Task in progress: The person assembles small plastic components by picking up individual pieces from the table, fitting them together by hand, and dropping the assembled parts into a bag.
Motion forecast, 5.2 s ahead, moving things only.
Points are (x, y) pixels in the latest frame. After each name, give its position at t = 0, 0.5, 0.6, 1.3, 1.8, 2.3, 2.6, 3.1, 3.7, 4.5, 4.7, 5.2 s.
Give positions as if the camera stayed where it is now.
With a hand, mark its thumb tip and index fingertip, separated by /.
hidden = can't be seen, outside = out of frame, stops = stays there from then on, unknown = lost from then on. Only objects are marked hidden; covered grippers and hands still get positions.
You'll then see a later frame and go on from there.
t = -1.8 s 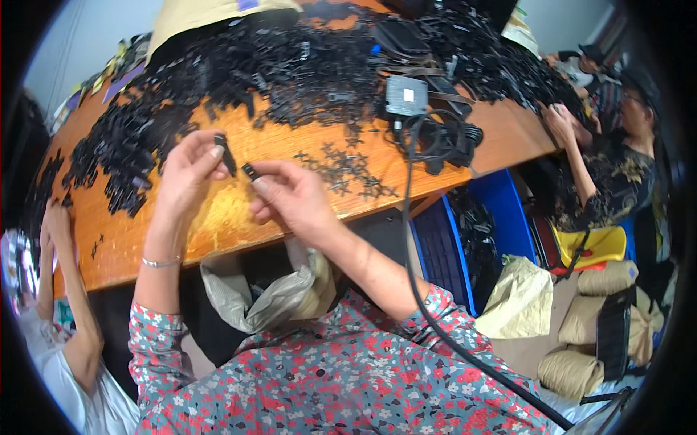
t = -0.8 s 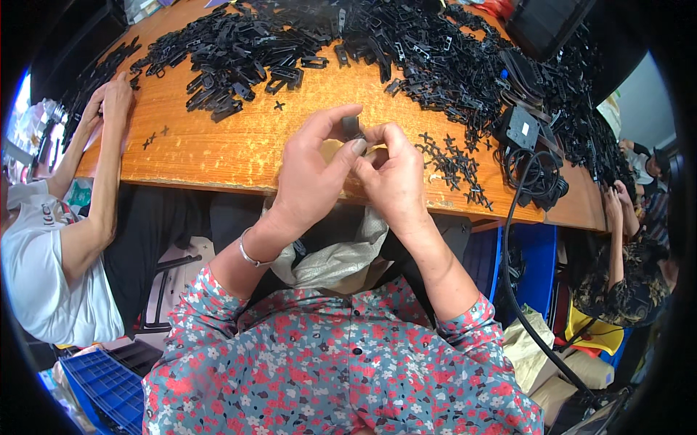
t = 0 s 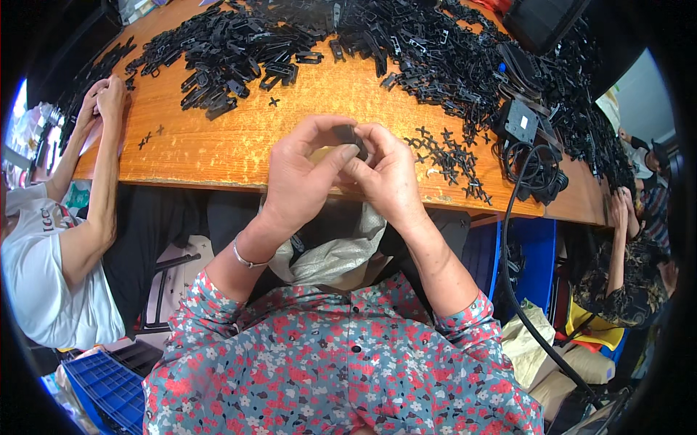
black plastic clip base: (358, 149) (333, 162) (343, 168) (313, 183) (314, 188) hidden hidden hidden hidden hidden hidden hidden
black plastic clip lever: (348, 137) (330, 160) (342, 166) (308, 179) (310, 186) hidden hidden hidden hidden hidden hidden hidden
black plastic clip frame: hidden hidden hidden hidden hidden hidden hidden (323, 91) (354, 116) (356, 115) (359, 120) (359, 134)
black plastic clip insert: (389, 80) (389, 80) (389, 80) (389, 80) (389, 80) (389, 80) (391, 84) (373, 86) (366, 103) (357, 110) (359, 115) (363, 128)
left hand: (351, 153)/(349, 127) (318, 86)/(377, 118) (332, 101)/(388, 137) (287, 113)/(321, 122) (287, 126)/(322, 139) (277, 81)/(273, 67) (290, 80)/(283, 78) (331, 107)/(324, 83) (357, 118)/(358, 111) (353, 122)/(351, 97) (358, 126)/(358, 100) (354, 113)/(379, 112)
right hand: (339, 157)/(348, 135) (328, 170)/(321, 162) (329, 176)/(322, 166) (320, 196)/(310, 184) (327, 195)/(318, 199) (364, 146)/(368, 143) (408, 83)/(404, 76) (381, 94)/(381, 85) (376, 108)/(379, 104) (366, 115)/(371, 111) (370, 121)/(375, 113) (369, 126)/(358, 133)

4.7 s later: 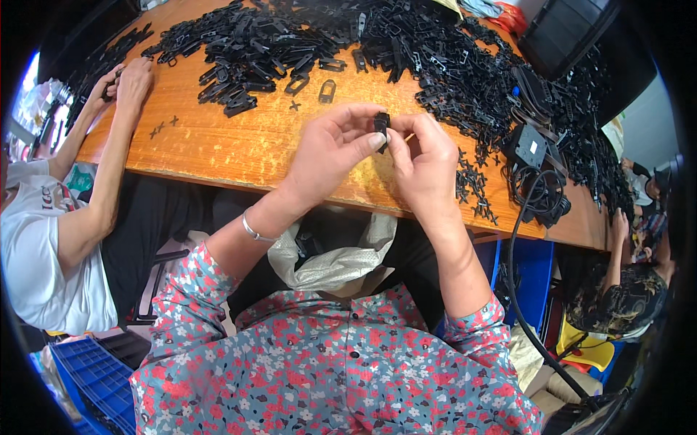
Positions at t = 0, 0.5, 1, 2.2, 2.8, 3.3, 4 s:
black plastic clip frame: (381, 133) (380, 147) (374, 167) (368, 165) (352, 155) (351, 160) (343, 175)
black plastic clip insert: (381, 127) (387, 141) (384, 165) (372, 162) (351, 154) (350, 160) (341, 176)
black plastic clip lever: hidden hidden hidden (333, 138) (340, 139) (343, 151) (340, 172)
left hand: (380, 139)/(381, 113) (379, 126)/(400, 126) (361, 59)/(368, 61) (342, 154)/(348, 133) (342, 153)/(350, 127) (350, 164)/(350, 128) (338, 106)/(392, 143)
right hand: (391, 134)/(397, 127) (392, 140)/(379, 146) (384, 147)/(371, 154) (376, 158)/(358, 157) (350, 171)/(356, 156) (349, 172)/(363, 155) (339, 179)/(333, 176)

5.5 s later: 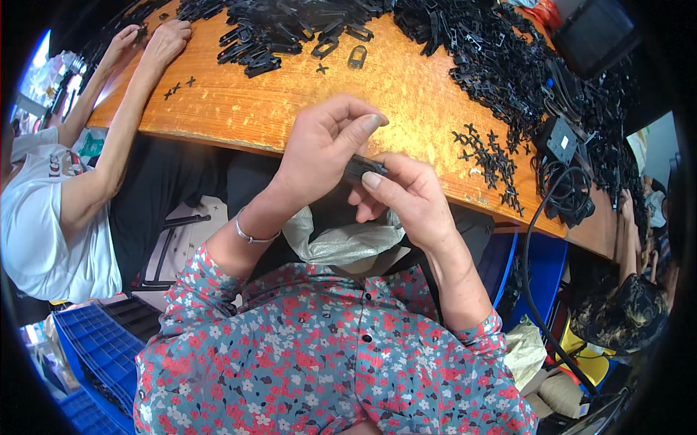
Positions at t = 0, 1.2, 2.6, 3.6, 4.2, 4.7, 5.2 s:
black plastic clip frame: (357, 57) (384, 52) (405, 96) (423, 106) (428, 133) (430, 141) (429, 152)
black plastic clip insert: hidden (451, 89) (439, 97) (430, 105) (431, 132) (432, 136) (431, 148)
left hand: (375, 122)/(381, 121) (384, 61)/(381, 51) (409, 78)/(419, 84) (422, 93)/(431, 97) (428, 115)/(433, 109) (439, 54)/(434, 46) (402, 50)/(399, 50)
right hand: (366, 176)/(359, 185) (459, 95)/(463, 82) (430, 108)/(431, 92) (431, 123)/(431, 112) (446, 119)/(418, 126) (448, 140)/(427, 137) (447, 151)/(423, 149)

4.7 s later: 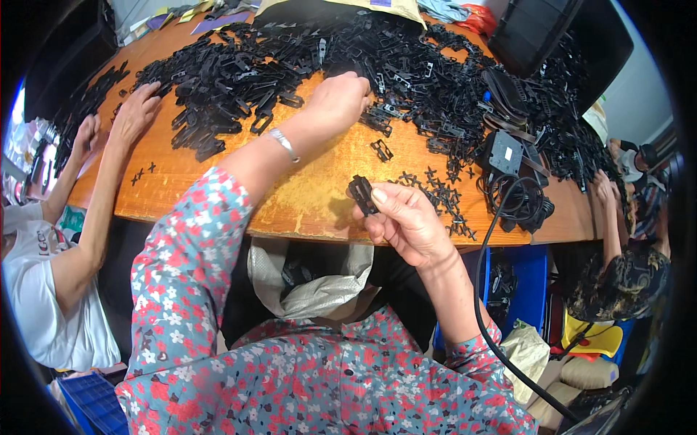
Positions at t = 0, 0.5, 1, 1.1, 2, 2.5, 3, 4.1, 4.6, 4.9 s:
black plastic clip frame: (363, 196) (364, 207) (363, 202) (364, 201) (356, 178) (358, 178) (359, 186) (342, 218) (315, 228) (319, 230)
black plastic clip insert: (362, 192) (362, 203) (362, 199) (363, 197) (356, 175) (359, 177) (359, 186) (342, 218) (315, 228) (319, 230)
black plastic clip lever: hidden hidden (347, 103) (340, 106) (346, 175) (343, 164) (349, 173) (341, 215) (314, 225) (318, 228)
left hand: (367, 102)/(363, 95) (332, 107)/(330, 108) (344, 110)/(334, 106) (342, 106)/(333, 106) (342, 178)/(349, 163) (343, 178)/(350, 154) (348, 190)/(354, 159) (333, 152)/(378, 188) (288, 159)/(339, 178) (294, 162)/(352, 188)
right hand: (377, 193)/(358, 193) (377, 203)/(356, 206) (379, 198)/(359, 203) (379, 196)/(359, 203) (358, 187)/(356, 172) (353, 192)/(363, 174) (343, 195)/(361, 174) (322, 219)/(318, 212) (301, 232)/(300, 226) (300, 232)/(297, 228)

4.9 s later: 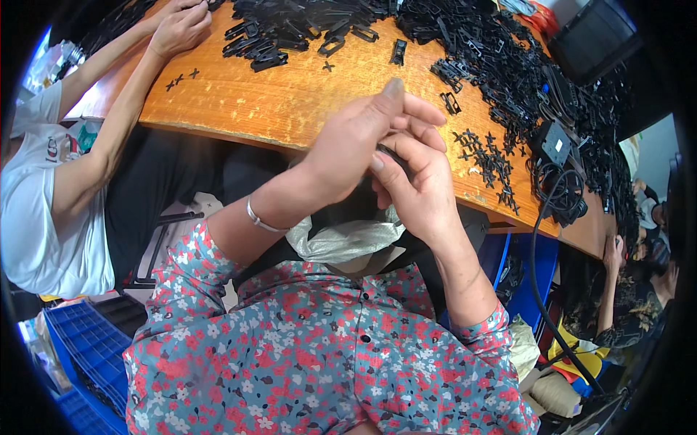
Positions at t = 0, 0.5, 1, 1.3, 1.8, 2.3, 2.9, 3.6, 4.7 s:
black plastic clip frame: (393, 159) (373, 153) (371, 159) (367, 161) (401, 192) (376, 157) hidden hidden hidden
black plastic clip insert: (393, 159) (373, 153) (371, 159) (367, 161) (401, 192) (376, 157) hidden hidden hidden
black plastic clip lever: (392, 157) (368, 148) (366, 155) (365, 159) (401, 190) (372, 153) hidden hidden hidden
black plastic clip insert: (450, 103) (450, 103) (450, 103) (450, 103) (450, 103) (450, 103) (450, 103) (441, 107) (420, 98)
black plastic clip frame: (331, 46) (331, 46) (331, 46) (331, 46) (331, 46) (331, 46) (331, 46) hidden (394, 90)
left hand: (390, 78)/(435, 125) (365, 77)/(396, 95) (366, 88)/(391, 106) (374, 97)/(400, 116) (409, 136)/(437, 152) (369, 91)/(389, 102) (366, 79)/(375, 83) (354, 62)/(365, 43) (382, 82)/(396, 77)
right hand: (370, 157)/(365, 154) (373, 167)/(362, 163) (375, 169)/(362, 167) (370, 168)/(357, 165) (379, 190)/(370, 177) (387, 175)/(371, 168) (389, 180)/(391, 171) (453, 111)/(460, 111) (432, 104)/(438, 103)

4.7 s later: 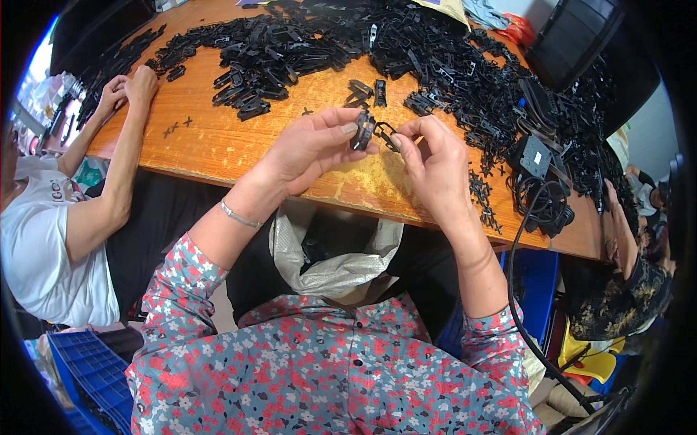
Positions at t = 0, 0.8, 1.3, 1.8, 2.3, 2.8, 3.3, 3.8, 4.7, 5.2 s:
black plastic clip insert: (387, 136) (372, 159) (371, 148) (404, 156) (397, 182) (397, 187) (394, 189) (394, 177) (367, 188) (364, 196)
black plastic clip lever: (380, 94) (380, 94) (380, 94) (380, 94) (380, 94) (385, 97) (380, 119) (371, 150) (365, 175) (366, 193)
black plastic clip frame: (363, 132) (367, 161) (367, 152) (401, 159) (395, 184) (392, 190) (389, 192) (391, 180) (369, 187) (366, 196)
black plastic clip frame: (355, 103) (355, 103) (355, 103) (355, 103) (368, 114) (363, 128) stops
left hand: (350, 125)/(364, 118) (360, 139)/(381, 142) (360, 143)/(369, 140) (375, 141)/(373, 138) (354, 114)/(359, 104) (390, 88)/(379, 82) (395, 92)/(387, 85) (369, 146)/(374, 129) (367, 193)/(367, 156) (354, 170)/(358, 153)
right hand: (399, 140)/(404, 138) (399, 158)/(386, 145) (385, 162)/(383, 151) (415, 148)/(405, 143) (410, 169)/(393, 173) (402, 178)/(385, 177) (399, 179)/(381, 178) (395, 178)/(382, 171) (363, 199)/(381, 183) (355, 204)/(356, 182)

